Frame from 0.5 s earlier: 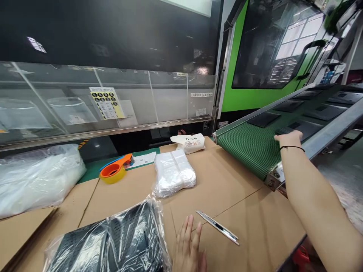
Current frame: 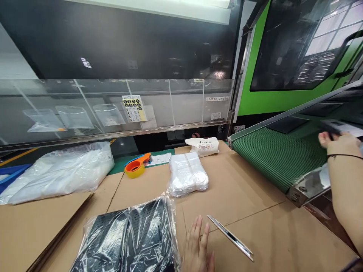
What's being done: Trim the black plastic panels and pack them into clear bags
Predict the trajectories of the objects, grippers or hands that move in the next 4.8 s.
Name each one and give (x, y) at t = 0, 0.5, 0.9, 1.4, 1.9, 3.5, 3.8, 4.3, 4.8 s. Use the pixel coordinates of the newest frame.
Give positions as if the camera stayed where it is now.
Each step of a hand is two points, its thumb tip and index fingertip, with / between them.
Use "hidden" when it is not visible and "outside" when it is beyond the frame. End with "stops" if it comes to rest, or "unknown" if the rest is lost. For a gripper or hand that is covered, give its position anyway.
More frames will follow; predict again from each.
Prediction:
black plastic panel: (340, 130) (238, 189) (184, 212) (192, 224) (192, 219) (196, 216) (195, 213) (198, 212) (198, 209)
left hand: (201, 248)/(207, 225) (205, 249)/(197, 211) (149, 222)/(156, 215) (150, 237)/(162, 238) (146, 235)/(168, 226) (162, 234)/(151, 209) (169, 249)/(150, 225) (169, 246)/(151, 226) (170, 242)/(153, 222)
right hand: (345, 125)/(339, 126) (216, 213)/(215, 217) (206, 209)/(203, 211) (223, 203)/(218, 212) (227, 199)/(219, 215) (208, 212)/(217, 192) (211, 209)/(222, 189) (217, 206)/(229, 187) (212, 208)/(222, 187)

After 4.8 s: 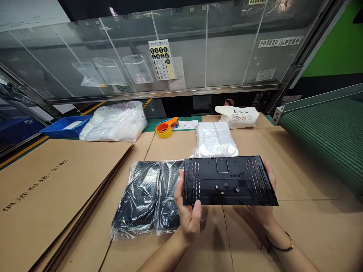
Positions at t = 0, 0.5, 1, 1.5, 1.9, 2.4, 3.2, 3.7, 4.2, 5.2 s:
black plastic panel: (228, 181) (223, 183) (253, 163) (278, 155) (266, 157) (262, 161) (242, 165) (241, 167) (240, 198) (244, 202)
clear plastic bag: hidden hidden hidden hidden hidden (213, 144) (214, 144) (213, 144) (212, 163) (228, 159)
left hand: (195, 199)/(180, 179) (199, 207)/(178, 183) (198, 190)/(199, 172) (206, 155)/(208, 156) (208, 152)/(209, 154) (213, 146)/(209, 148) (214, 148)/(210, 152) (209, 132)/(209, 136) (208, 146)/(205, 152) (229, 176)/(227, 178)
right hand: (242, 183)/(263, 165) (241, 176)/(250, 158) (268, 183)/(265, 182) (286, 178)/(282, 185) (278, 180)/(275, 187) (275, 184)/(269, 185) (258, 189)/(251, 186) (256, 191)/(250, 194) (274, 212)/(262, 210) (252, 243)/(252, 238)

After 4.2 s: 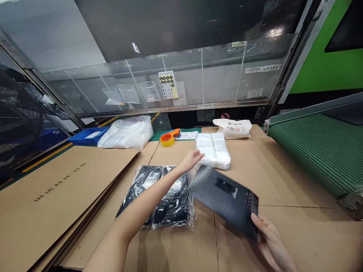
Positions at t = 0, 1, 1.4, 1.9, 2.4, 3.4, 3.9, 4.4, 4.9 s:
black plastic panel: (226, 198) (230, 203) (238, 200) (235, 197) (213, 205) (256, 189) (236, 182) (253, 178) (233, 190)
clear plastic bag: (204, 168) (216, 163) (221, 161) (223, 171) (199, 186) (256, 192) (239, 189) (247, 183) (233, 190)
left hand: (201, 153)/(198, 158) (216, 177)/(215, 180) (212, 174)/(206, 178) (228, 194)/(220, 194) (231, 201)/(224, 200) (247, 252)/(243, 250) (224, 218)/(222, 203) (216, 203)/(215, 208) (200, 170)/(204, 170)
right hand: (252, 209)/(245, 210) (233, 239)/(236, 237) (238, 238)/(238, 237) (239, 233)/(238, 234) (223, 232)/(225, 231) unknown

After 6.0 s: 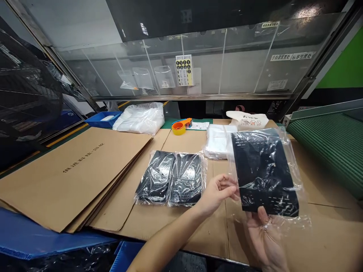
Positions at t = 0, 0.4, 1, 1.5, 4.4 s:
black plastic panel: (263, 172) (242, 173) (209, 174) (155, 171) (156, 172)
clear plastic bag: (265, 175) (243, 175) (209, 175) (155, 173) (154, 173)
left hand: (241, 189)/(236, 184) (246, 214)/(246, 212) (200, 184)/(200, 173) (145, 170)/(148, 167) (195, 202)/(197, 198)

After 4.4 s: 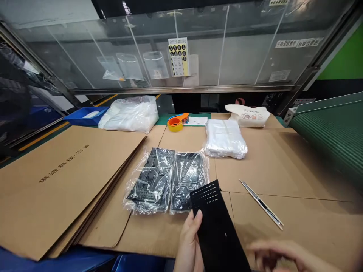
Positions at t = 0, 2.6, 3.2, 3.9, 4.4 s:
black plastic panel: (218, 230) (213, 265) (209, 224) (237, 213) (245, 213)
silver utility knife: (262, 204) hidden (268, 201) (295, 218) (295, 218)
left hand: (202, 211)/(203, 204) (206, 236)/(215, 246) (179, 219)/(178, 208) (189, 211)/(196, 199) (189, 208)/(203, 204)

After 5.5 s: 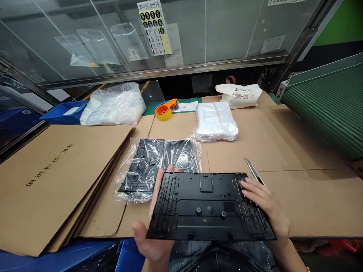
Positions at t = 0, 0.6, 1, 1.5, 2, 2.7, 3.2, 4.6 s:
black plastic panel: (210, 206) (210, 198) (214, 197) (266, 154) (294, 166) (290, 168) (288, 168) (236, 152)
left hand: (137, 211)/(162, 172) (144, 207)/(161, 171) (146, 202)/(165, 169) (188, 171)/(193, 156) (214, 141)/(216, 133) (213, 136)/(213, 136) (214, 134)/(217, 134) (216, 126)/(213, 128)
right hand: (254, 203)/(243, 190) (249, 209)/(247, 175) (247, 200)/(243, 178) (270, 184)/(269, 185) (297, 193)/(291, 195) (293, 194)/(285, 194) (293, 194)/(286, 191) (246, 170)/(240, 176)

